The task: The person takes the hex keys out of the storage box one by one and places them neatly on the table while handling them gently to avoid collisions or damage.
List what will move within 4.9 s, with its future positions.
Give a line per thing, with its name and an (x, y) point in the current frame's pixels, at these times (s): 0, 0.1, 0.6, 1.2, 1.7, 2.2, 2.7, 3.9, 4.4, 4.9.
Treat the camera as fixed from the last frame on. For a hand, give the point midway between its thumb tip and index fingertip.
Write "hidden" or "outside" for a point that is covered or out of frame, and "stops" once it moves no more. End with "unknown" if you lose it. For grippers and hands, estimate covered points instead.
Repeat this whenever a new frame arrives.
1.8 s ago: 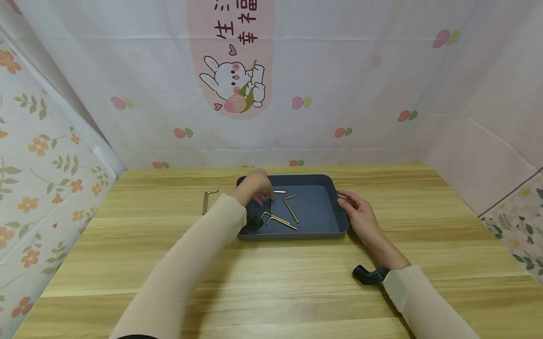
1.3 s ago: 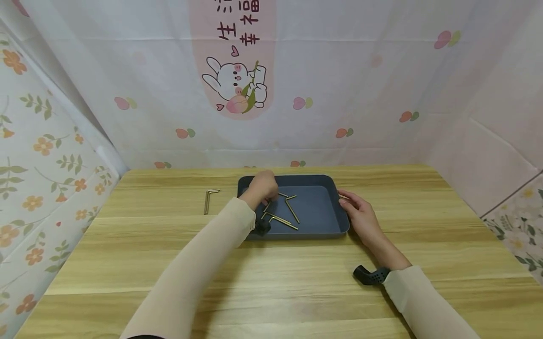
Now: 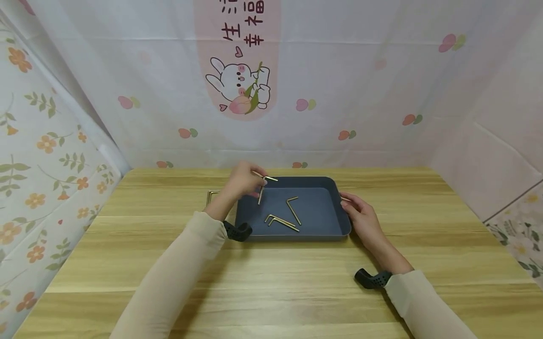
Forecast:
gold L-shaped hex key: (262, 188) (260, 187) (240, 183) (223, 187) (209, 191) (205, 197) stops
left hand: (270, 180) (267, 178) (246, 172) (227, 176) (212, 180) (208, 187) (209, 189) (209, 192) (210, 185) (252, 187)

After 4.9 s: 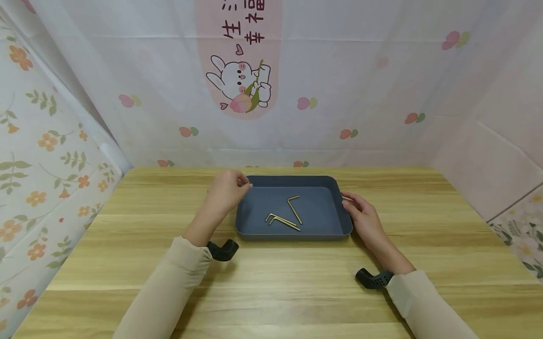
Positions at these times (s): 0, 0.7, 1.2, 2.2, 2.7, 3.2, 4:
left hand: (253, 186) (281, 198) (292, 205) (303, 200) (307, 201) (307, 199) (310, 203)

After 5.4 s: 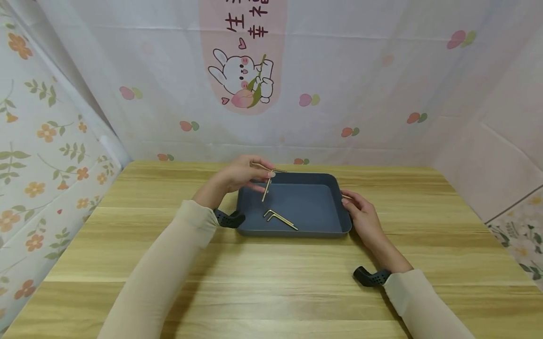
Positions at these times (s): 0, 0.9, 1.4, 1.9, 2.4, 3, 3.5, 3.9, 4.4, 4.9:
gold L-shaped hex key: (268, 184) (219, 171) (206, 176) (202, 187) (202, 193) stops
left hand: (277, 173) (224, 160) (208, 164) (205, 175) (206, 181) (209, 185) stops

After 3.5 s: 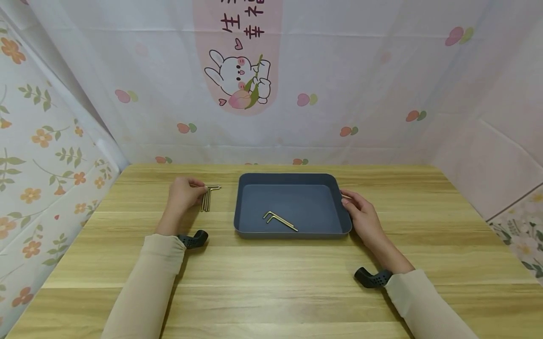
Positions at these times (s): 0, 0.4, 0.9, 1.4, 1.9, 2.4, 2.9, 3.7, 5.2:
gold L-shaped hex key: (283, 223) (283, 223) (283, 223) (283, 223) (283, 223) (283, 223) (283, 223) (283, 223) (280, 203)
left hand: (207, 188) (207, 189) (206, 188) (205, 188) (207, 186) (225, 178) (256, 189) (276, 212) (283, 189)

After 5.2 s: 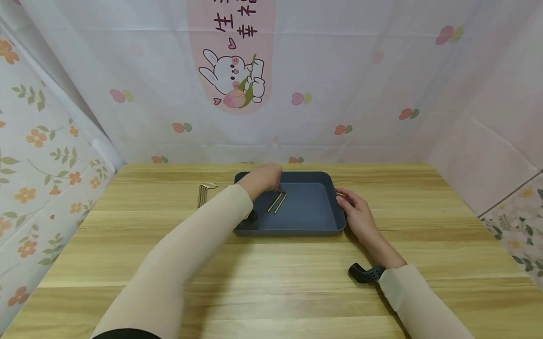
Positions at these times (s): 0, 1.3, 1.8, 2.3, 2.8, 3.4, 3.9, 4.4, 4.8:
gold L-shaped hex key: (275, 202) (268, 198) (268, 188) (256, 183) (244, 177) (213, 173) (199, 176) (197, 188) (198, 192)
left hand: (278, 187) (278, 189) (275, 185) (265, 174) (253, 170) (219, 164) (203, 167) (200, 177) (202, 181)

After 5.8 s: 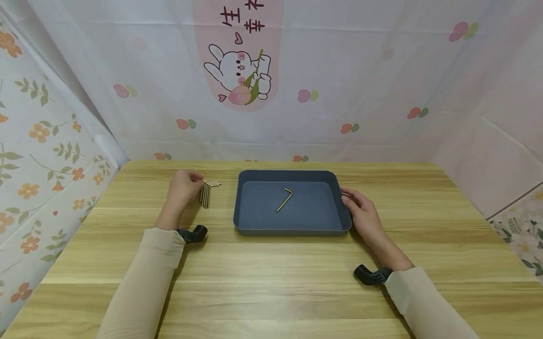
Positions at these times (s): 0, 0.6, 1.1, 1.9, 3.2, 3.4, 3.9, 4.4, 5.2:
gold L-shaped hex key: (286, 200) (286, 200) (286, 200) (286, 200) (286, 199) (286, 201) (286, 203) (285, 198) (277, 183)
left hand: (203, 182) (218, 172) (247, 177) (274, 190) (292, 200) (293, 199) (293, 200) (287, 197) (282, 182)

